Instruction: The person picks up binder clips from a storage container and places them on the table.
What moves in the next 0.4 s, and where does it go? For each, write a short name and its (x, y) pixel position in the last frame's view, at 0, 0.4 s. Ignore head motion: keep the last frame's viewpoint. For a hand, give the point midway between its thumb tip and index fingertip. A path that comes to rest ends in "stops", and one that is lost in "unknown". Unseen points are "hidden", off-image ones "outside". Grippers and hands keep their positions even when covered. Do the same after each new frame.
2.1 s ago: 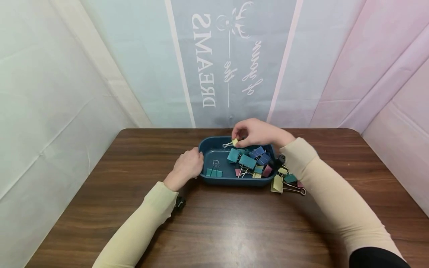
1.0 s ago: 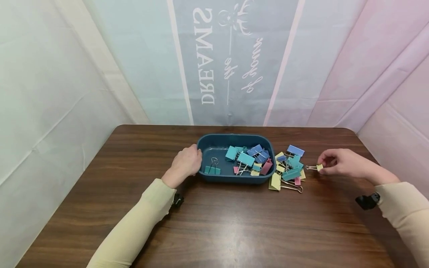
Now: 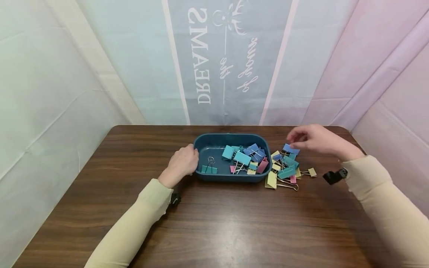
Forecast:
right hand: (293, 145) (254, 131)

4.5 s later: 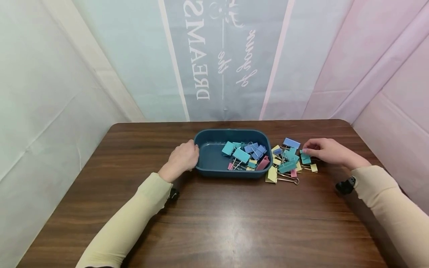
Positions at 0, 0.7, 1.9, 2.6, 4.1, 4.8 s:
left hand: (199, 148) (198, 148) (197, 149) (197, 150) (202, 137) (231, 141)
right hand: (308, 152) (287, 135) (269, 141) stops

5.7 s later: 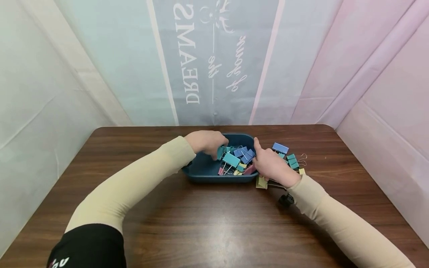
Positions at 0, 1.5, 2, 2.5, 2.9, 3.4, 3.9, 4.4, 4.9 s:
large teal binder clip: (222, 152) (212, 141) (176, 135) (151, 149) (158, 156) (159, 159) stops
left hand: (225, 155) (215, 143) (175, 138) (150, 152) (157, 159) (158, 163) (170, 148) (213, 150) (237, 151)

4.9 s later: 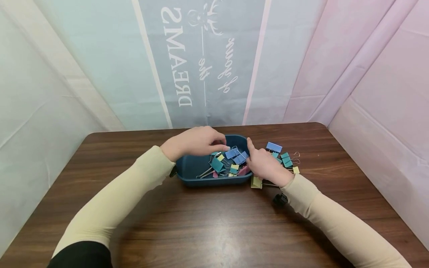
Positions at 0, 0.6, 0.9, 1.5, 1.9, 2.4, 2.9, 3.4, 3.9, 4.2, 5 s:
large teal binder clip: (217, 165) (217, 165) (218, 167) (222, 151) (211, 145) (171, 146) (132, 159) (133, 171) (127, 169) stops
left hand: (230, 152) (229, 161) (226, 167) (228, 156) (218, 151) (177, 151) (139, 163) (137, 167) (153, 158) (180, 157) (221, 176)

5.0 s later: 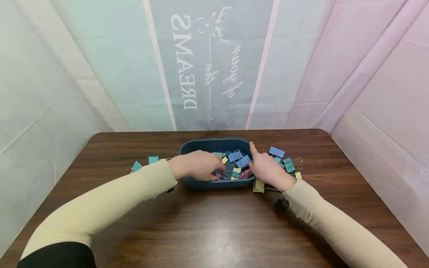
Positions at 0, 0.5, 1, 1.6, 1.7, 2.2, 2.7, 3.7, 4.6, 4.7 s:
small pink binder clip: (219, 176) (218, 177) hidden hidden hidden hidden (168, 155) (159, 178) stops
left hand: (224, 179) (224, 181) (225, 179) (222, 179) (220, 179) (208, 169) (170, 161) (162, 178) (200, 150) (208, 151)

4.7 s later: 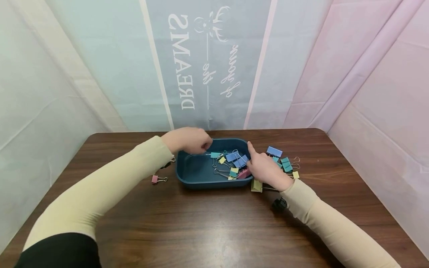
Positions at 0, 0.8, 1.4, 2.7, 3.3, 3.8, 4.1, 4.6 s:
small teal binder clip: (214, 156) (214, 156) (215, 160) (176, 142) (160, 150) (161, 153) stops
left hand: (206, 151) (223, 158) (217, 163) (175, 143) (159, 150) (160, 151) (162, 148) (198, 144)

